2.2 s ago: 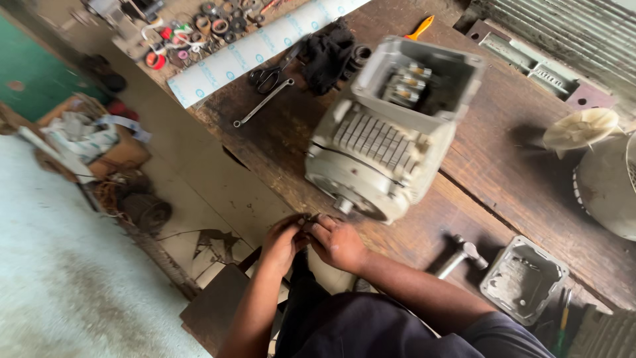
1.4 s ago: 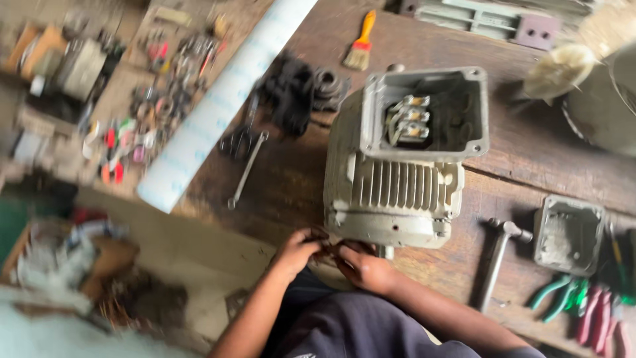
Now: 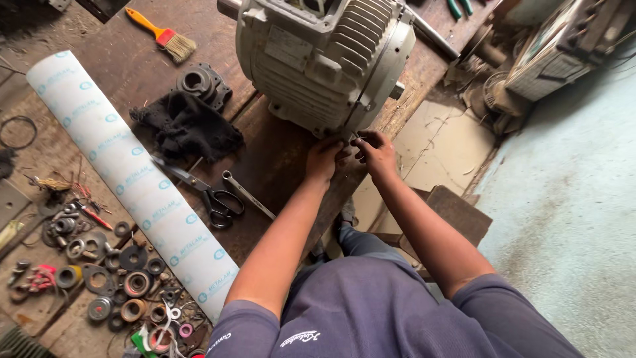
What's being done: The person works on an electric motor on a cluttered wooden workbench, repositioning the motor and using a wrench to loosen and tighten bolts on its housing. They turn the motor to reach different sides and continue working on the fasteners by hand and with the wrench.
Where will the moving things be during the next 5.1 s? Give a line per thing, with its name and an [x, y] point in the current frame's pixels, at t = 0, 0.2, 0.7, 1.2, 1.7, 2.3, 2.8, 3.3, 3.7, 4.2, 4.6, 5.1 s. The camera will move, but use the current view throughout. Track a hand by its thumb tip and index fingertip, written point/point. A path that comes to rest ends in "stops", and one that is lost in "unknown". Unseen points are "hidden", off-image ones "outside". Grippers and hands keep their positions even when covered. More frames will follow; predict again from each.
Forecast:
right hand: [353, 134]/[355, 125] [351, 133]/[353, 125] [353, 125]/[353, 120] [356, 122]/[358, 116] [357, 120]/[356, 115] [361, 119]/[356, 116] [360, 122]/[356, 114] [358, 121]/[353, 114] [353, 121]/[348, 122] stops

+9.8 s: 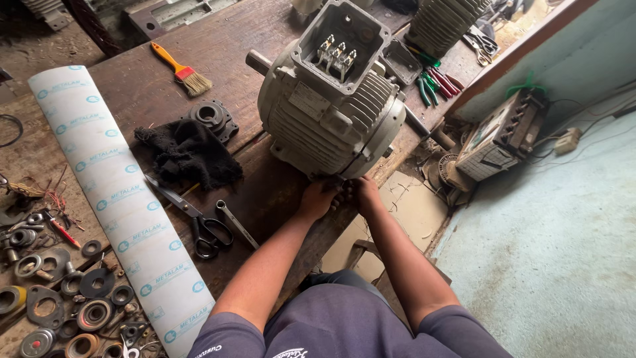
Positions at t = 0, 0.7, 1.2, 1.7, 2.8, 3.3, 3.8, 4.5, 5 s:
silver ring wrench: [240, 228] [240, 228] [281, 214] [408, 158] [380, 162] [363, 183] [354, 209] [420, 121] [413, 125]
left hand: [342, 186]/[344, 184] [233, 217]/[214, 223] [266, 211]/[265, 212] [409, 169]/[400, 167] [374, 166]/[360, 151] [360, 175]/[347, 166] [354, 175]/[335, 172] [373, 161]/[350, 157] [362, 172]/[353, 161]
right hand: [348, 172]/[345, 167] [358, 212]/[350, 210] [391, 206]/[360, 187] [420, 150]/[404, 135] [405, 156]/[395, 146] [378, 184]/[357, 176] [361, 209]/[344, 207] [423, 128]/[417, 129] [422, 126]/[416, 126]

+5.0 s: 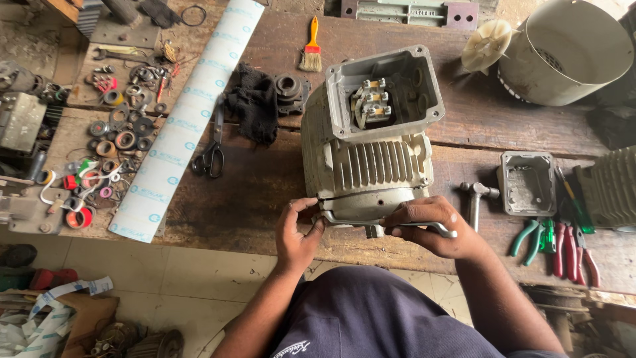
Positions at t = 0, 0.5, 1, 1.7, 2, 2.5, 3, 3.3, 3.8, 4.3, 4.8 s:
silver ring wrench: [388, 224] [297, 233] [264, 222] [282, 232] [377, 224] [389, 225] [271, 221] [263, 223] [265, 230] [386, 216] [387, 239]
left hand: [322, 220]/[314, 201] [315, 226]/[310, 217] [328, 221]/[317, 204] [325, 218]/[317, 207] [325, 219]/[315, 205] [320, 221]/[316, 214] [325, 223]/[308, 205] [327, 217]/[314, 204] [327, 219]/[309, 202] [321, 219]/[311, 198] [323, 227]/[317, 220]
right hand: [394, 233]/[389, 227] [305, 240]/[299, 226] [251, 228]/[266, 220] [284, 242]/[276, 226] [382, 228]/[372, 221] [403, 234]/[395, 232] [262, 236]/[271, 220] [245, 228]/[257, 219] [269, 241]/[251, 224] [398, 226]/[391, 223] [396, 253]/[387, 244]

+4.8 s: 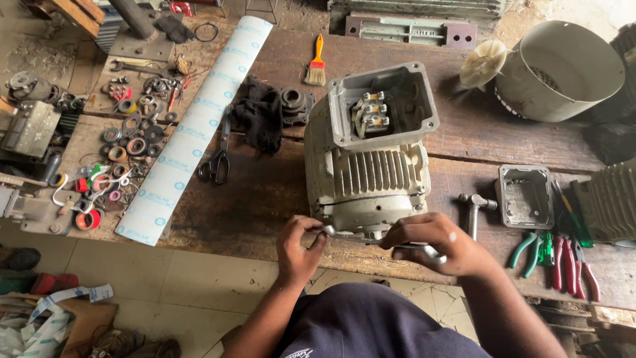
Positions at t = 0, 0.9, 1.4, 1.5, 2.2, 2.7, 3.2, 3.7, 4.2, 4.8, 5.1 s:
silver ring wrench: [384, 242] [281, 229] [387, 228] [386, 230] [307, 239] [266, 230] [371, 223] [387, 229] [307, 239] [287, 228] [374, 224]
left hand: [323, 232]/[318, 225] [324, 223]/[311, 207] [321, 225]/[313, 213] [320, 225]/[312, 213] [320, 233]/[313, 218] [326, 224]/[315, 208] [324, 226]/[314, 212] [320, 225]/[314, 215] [322, 227]/[313, 216] [322, 220]/[313, 206] [322, 225]/[313, 212]
right hand: [392, 256]/[384, 247] [282, 242]/[273, 226] [406, 235]/[396, 230] [408, 240]/[397, 231] [314, 247]/[306, 225] [245, 235]/[253, 225] [384, 227]/[372, 220] [410, 236]/[402, 236] [318, 243]/[311, 228] [292, 238]/[287, 223] [388, 230]/[391, 225]

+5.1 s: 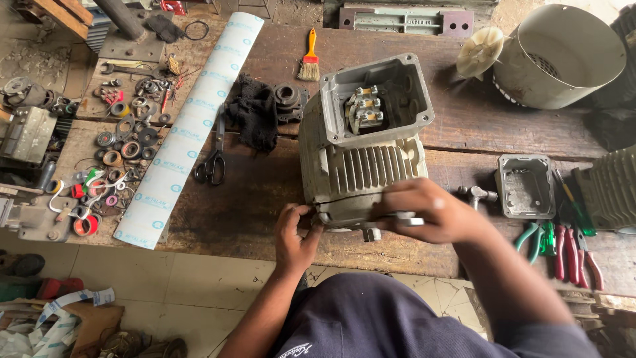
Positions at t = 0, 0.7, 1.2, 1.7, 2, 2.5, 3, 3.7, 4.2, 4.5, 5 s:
grey electric motor: [365, 144] [365, 144] [365, 144] [365, 144] [365, 144] [365, 144] [365, 144] [372, 174] [371, 215] [380, 216] [380, 216]
silver ring wrench: [371, 222] [382, 245] [260, 232] [293, 238] [382, 221] [387, 238] [452, 187] [415, 163] [419, 225] [516, 300] [427, 319]
left hand: [320, 223]/[310, 210] [322, 234]/[317, 225] [320, 219]/[310, 209] [325, 222]/[315, 211] [320, 222]/[310, 210] [321, 232]/[318, 222] [376, 174]/[361, 128] [395, 163]/[371, 159] [391, 218]/[368, 211] [415, 314]/[404, 309] [391, 302]/[391, 289]
right hand: [385, 228]/[387, 223] [398, 258]/[393, 247] [242, 237]/[249, 224] [293, 240]/[278, 232] [404, 224]/[401, 221] [420, 250]/[413, 244] [439, 152]/[431, 149] [404, 171]/[412, 155] [409, 229]/[418, 220] [510, 287]/[498, 274] [469, 341]/[455, 332]

